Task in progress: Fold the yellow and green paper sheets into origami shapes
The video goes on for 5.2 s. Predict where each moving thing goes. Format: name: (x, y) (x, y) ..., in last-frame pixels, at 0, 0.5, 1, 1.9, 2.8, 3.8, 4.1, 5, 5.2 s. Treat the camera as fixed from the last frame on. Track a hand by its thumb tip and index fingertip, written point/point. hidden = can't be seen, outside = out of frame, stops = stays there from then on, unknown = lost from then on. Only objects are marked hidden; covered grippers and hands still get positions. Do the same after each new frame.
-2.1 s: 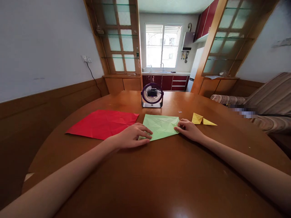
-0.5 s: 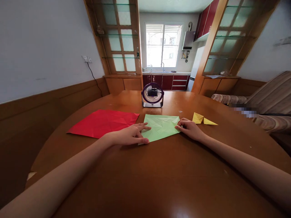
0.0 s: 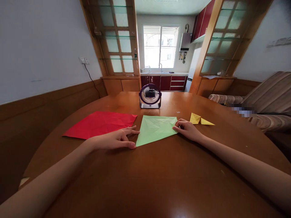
green paper sheet: (156, 128) (156, 128) (159, 131) (155, 130) (156, 132) (160, 145) (160, 147) stops
left hand: (136, 145)/(122, 153) (141, 139)/(146, 134) (142, 141)/(146, 135) (137, 130)/(144, 124) (139, 141)/(143, 139) (146, 144)/(148, 138) (149, 141)/(151, 139) (155, 140)/(157, 132) (154, 139)/(156, 132)
right hand: (173, 127)/(176, 131) (175, 125)/(175, 127) (179, 124)/(176, 133) (173, 141)/(166, 137) (169, 134)/(168, 135) (164, 128)/(165, 125) (164, 129)/(166, 126) (170, 129)/(173, 127) (171, 131)/(171, 128)

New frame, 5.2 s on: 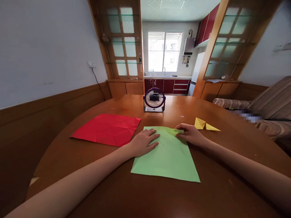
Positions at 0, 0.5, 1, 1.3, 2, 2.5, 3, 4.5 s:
left hand: (158, 143)/(160, 136) (156, 141)/(157, 137) (156, 141)/(159, 128) (155, 141)/(158, 128) (156, 141)/(158, 131) (157, 142)/(161, 133) unknown
right hand: (176, 135)/(175, 133) (182, 139)/(172, 138) (178, 141)/(170, 137) (178, 139)/(170, 134) (182, 148)/(170, 144) (182, 152)/(170, 147) (176, 149)/(169, 149) (175, 152)/(165, 148)

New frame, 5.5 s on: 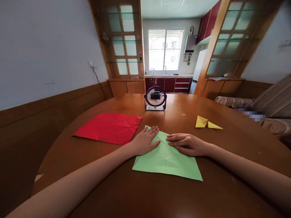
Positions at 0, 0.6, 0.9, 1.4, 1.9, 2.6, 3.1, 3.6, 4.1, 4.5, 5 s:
green paper sheet: (165, 154) (165, 155) (166, 155) (166, 155) (166, 155) (165, 154) (164, 154) (167, 148) (167, 141) (169, 147) (172, 144)
left hand: (161, 141)/(160, 129) (160, 141)/(153, 123) (160, 142)/(154, 124) (163, 144)/(165, 131) (159, 137)/(161, 131) (148, 129)/(151, 127) (145, 129)/(146, 125) (150, 135)/(151, 127) (151, 140)/(152, 131) (156, 145)/(155, 135) (157, 155)/(162, 145)
right hand: (177, 150)/(167, 147) (177, 149)/(168, 146) (177, 149)/(167, 146) (177, 149)/(167, 146) (177, 149)/(168, 147) (177, 149)/(168, 147) (179, 156)/(168, 145) (177, 133)/(174, 137) (174, 116)/(174, 117) (167, 132)/(167, 132) (168, 134)/(161, 129)

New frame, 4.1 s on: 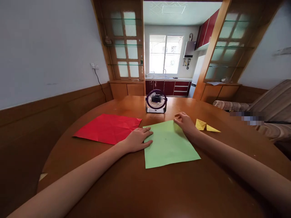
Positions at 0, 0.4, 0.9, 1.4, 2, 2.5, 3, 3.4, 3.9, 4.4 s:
green paper sheet: (168, 143) (170, 148) (172, 146) (167, 134) (167, 132) (167, 132) (168, 133) stops
left hand: (152, 142)/(153, 133) (157, 146)/(156, 136) (158, 156)/(163, 147) (161, 154)/(162, 145) (159, 144)/(160, 145) (162, 150)/(160, 149) (160, 146)/(161, 144) (160, 144)/(158, 142) (161, 148)/(156, 148) (156, 153)/(153, 149)
right hand: (174, 119)/(174, 119) (167, 134)/(167, 134) (169, 136)/(162, 131) (180, 153)/(171, 144) (182, 155)/(172, 148) (184, 146)/(179, 146) (184, 137)/(182, 138) (182, 133)/(184, 137) (181, 134)/(189, 139) (181, 135)/(191, 139)

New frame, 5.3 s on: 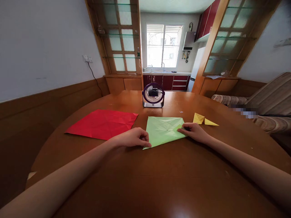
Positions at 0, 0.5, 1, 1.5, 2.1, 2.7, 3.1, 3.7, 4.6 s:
left hand: (154, 147)/(146, 147) (153, 151)/(145, 147) (150, 152)/(144, 146) (150, 150)/(144, 146) (147, 155)/(144, 146) (155, 145)/(145, 146) (154, 151)/(145, 145) (152, 151)/(151, 143) (154, 151)/(156, 152)
right hand: (178, 130)/(188, 133) (177, 128)/(186, 133) (176, 129)/(186, 133) (176, 129)/(186, 133) (176, 129)/(186, 133) (177, 129)/(187, 133) (177, 129)/(185, 133) (176, 128)/(182, 132) (175, 128)/(181, 132)

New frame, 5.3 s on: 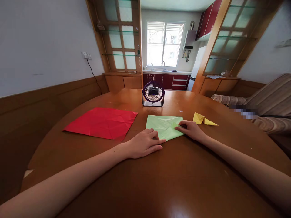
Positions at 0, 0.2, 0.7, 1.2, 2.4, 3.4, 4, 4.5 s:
left hand: (161, 148)/(166, 142) (162, 153)/(167, 143) (161, 169)/(168, 140) (163, 167)/(168, 142) (168, 168)/(171, 141) (176, 160)/(173, 141) (159, 148)/(158, 149) (149, 145)/(145, 152)

